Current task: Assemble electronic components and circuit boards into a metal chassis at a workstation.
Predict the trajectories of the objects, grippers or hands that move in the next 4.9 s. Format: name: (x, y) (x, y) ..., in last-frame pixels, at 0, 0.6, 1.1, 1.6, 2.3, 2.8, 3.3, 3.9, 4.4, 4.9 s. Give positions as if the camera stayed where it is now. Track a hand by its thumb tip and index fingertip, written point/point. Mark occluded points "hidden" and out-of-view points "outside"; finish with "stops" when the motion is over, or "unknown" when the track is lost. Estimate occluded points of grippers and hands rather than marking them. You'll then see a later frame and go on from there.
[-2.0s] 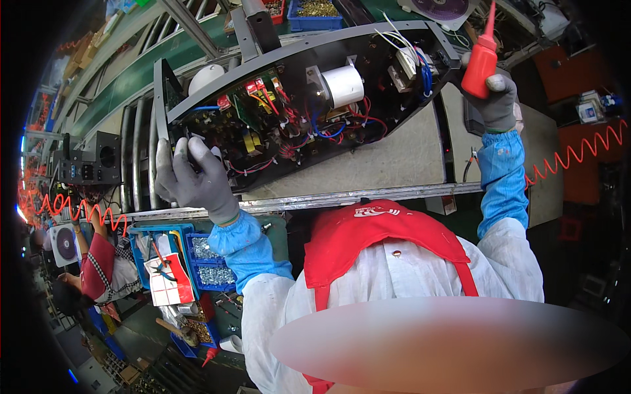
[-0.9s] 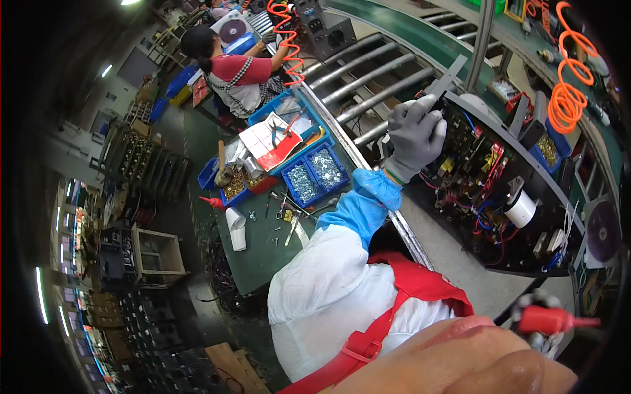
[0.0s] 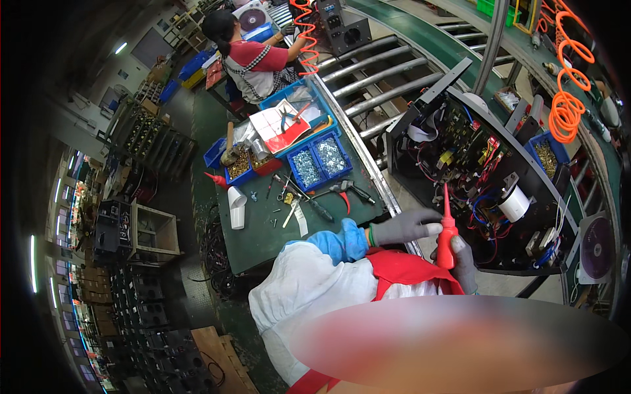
red glue squeeze bottle: (448, 238) (448, 231) (446, 230) (446, 229) (477, 237) (518, 236) (533, 221) (534, 228) (477, 210) (441, 213)
left hand: (439, 227)/(440, 219) (449, 242)/(452, 226) (447, 236)/(450, 222) (446, 234)/(450, 222) (401, 153)/(401, 146) (405, 136)/(400, 121) (430, 113)/(427, 97) (432, 115)/(432, 98) (434, 180)/(433, 159) (443, 229)/(447, 218)
right hand: (459, 238)/(442, 240) (460, 238)/(444, 234) (450, 248)/(442, 231) (449, 246)/(442, 230) (474, 259)/(475, 232) (503, 253)/(529, 230) (526, 235)/(551, 225) (543, 241)/(547, 226) (495, 216)/(483, 208) (449, 223)/(446, 220)

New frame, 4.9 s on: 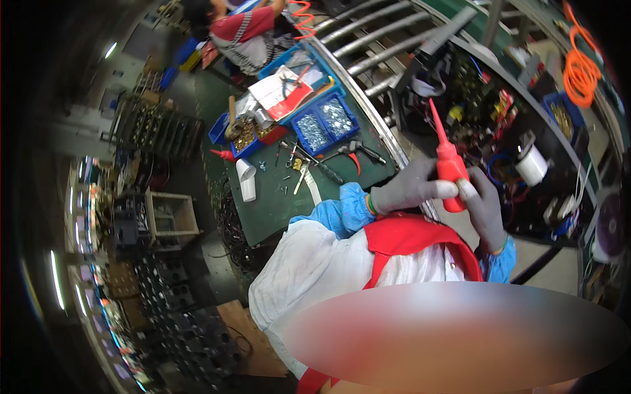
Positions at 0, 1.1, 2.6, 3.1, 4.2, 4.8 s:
red glue squeeze bottle: (452, 173) (488, 169) (501, 163) (501, 170) (502, 176) (500, 176)
left hand: (454, 191)/(458, 179) (487, 167)/(488, 179) (501, 146)/(503, 169) (501, 154)/(502, 178) (502, 164)/(501, 182) (501, 163)/(500, 181)
right hand: (461, 184)/(458, 181) (501, 178)/(482, 179) (516, 160)/(504, 173) (516, 169)/(499, 185) (518, 178)/(499, 185) (515, 177)/(497, 183)

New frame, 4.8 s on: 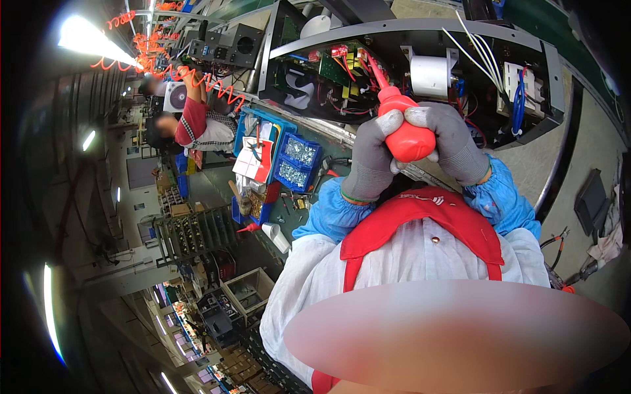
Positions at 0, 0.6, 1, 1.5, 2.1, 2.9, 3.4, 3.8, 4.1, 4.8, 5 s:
red glue squeeze bottle: (402, 122) (406, 125) (401, 121) (399, 124) (405, 127) (408, 130) (408, 130) (410, 127) (409, 128) (414, 141) (419, 145)
left hand: (389, 112)/(414, 123) (391, 114)/(417, 131) (386, 110)/(414, 125) (385, 114)/(411, 123) (391, 115)/(412, 127) (393, 119)/(418, 132) (394, 117)/(418, 132) (395, 116)/(417, 130) (396, 116)/(416, 128) (403, 132)/(422, 151) (408, 140)/(424, 156)
right hand: (416, 111)/(406, 130) (420, 114)/(408, 132) (413, 117)/(404, 125) (411, 125)/(400, 125) (421, 116)/(408, 134) (422, 120)/(414, 142) (421, 121)/(413, 138) (424, 117)/(413, 133) (424, 117)/(415, 137) (427, 134)/(415, 148) (430, 141)/(419, 155)

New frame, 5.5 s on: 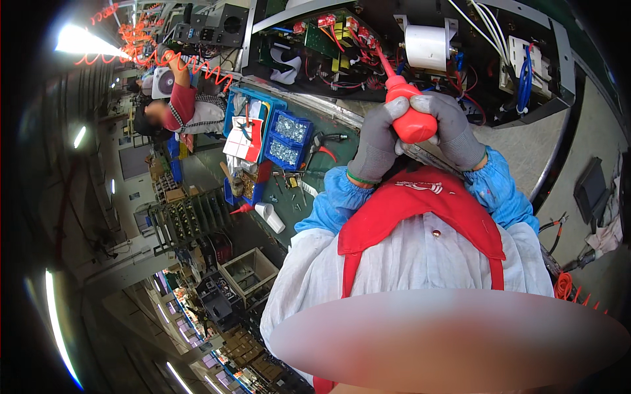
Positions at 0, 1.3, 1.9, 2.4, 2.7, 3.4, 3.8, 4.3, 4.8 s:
red glue squeeze bottle: (408, 107) (404, 127) (350, 96) (354, 89) (353, 87) (359, 137) (358, 146) (370, 141) (376, 137)
left hand: (395, 100)/(415, 120) (396, 125)/(416, 129) (333, 88)/(365, 108) (337, 77)/(368, 93) (333, 73)/(362, 92) (344, 142)/(376, 139) (352, 145)/(371, 154) (369, 138)/(386, 150) (376, 137)/(391, 141)
right hand: (422, 101)/(411, 116) (415, 126)/(399, 129) (357, 85)/(359, 107) (361, 74)/(359, 95) (363, 65)/(357, 85) (361, 141)/(362, 129) (359, 146)/(360, 158) (372, 139)/(372, 154) (376, 147)/(372, 136)

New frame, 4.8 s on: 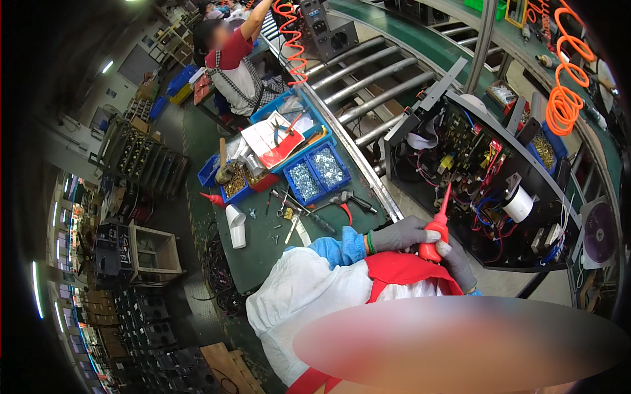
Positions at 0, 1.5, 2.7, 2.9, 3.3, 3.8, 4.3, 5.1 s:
red glue squeeze bottle: (435, 234) (536, 280) (468, 296) (469, 297) (476, 280) (476, 271) (478, 269) (481, 283)
black metal chassis with circuit boards: (486, 179) (492, 203) (487, 256) stops
left hand: (438, 235)/(434, 242) (401, 127)/(401, 115) (461, 294)/(452, 299) (467, 292)/(461, 299) (476, 272)/(473, 278) (477, 261)/(474, 267) (480, 260)/(478, 263) (481, 271)/(478, 278)
right hand: (444, 243)/(430, 232) (542, 284)/(535, 258) (477, 297)/(461, 302) (482, 296)/(463, 303) (488, 279)/(474, 286) (488, 271)/(473, 277) (491, 268)/(475, 272) (492, 283)/(476, 292)

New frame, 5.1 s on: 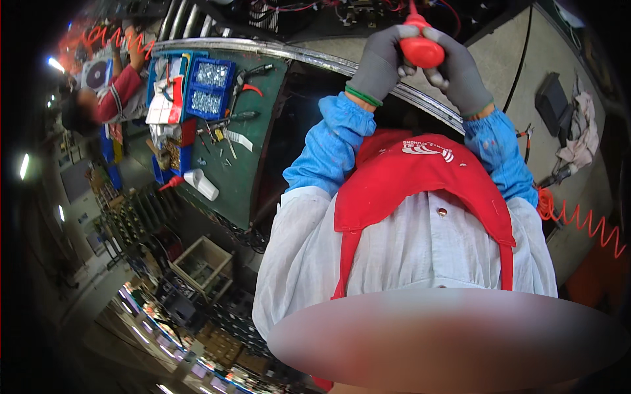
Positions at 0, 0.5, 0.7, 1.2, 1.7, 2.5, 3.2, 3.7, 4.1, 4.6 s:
red glue squeeze bottle: (420, 41) (392, 43) (394, 35) (394, 29) (394, 26) (399, 26) (398, 29) (396, 36) (396, 37) (353, 72)
left hand: (405, 28)/(415, 41) (378, 34)/(394, 46) (377, 24)/(394, 36) (376, 17)/(393, 32) (375, 14)/(392, 30) (378, 12)/(394, 26) (378, 15)/(394, 30) (379, 22)/(395, 37) (377, 23)/(394, 37) (344, 68)/(362, 76)
right hand: (433, 32)/(424, 55) (399, 30)/(400, 51) (399, 21)/(399, 38) unknown

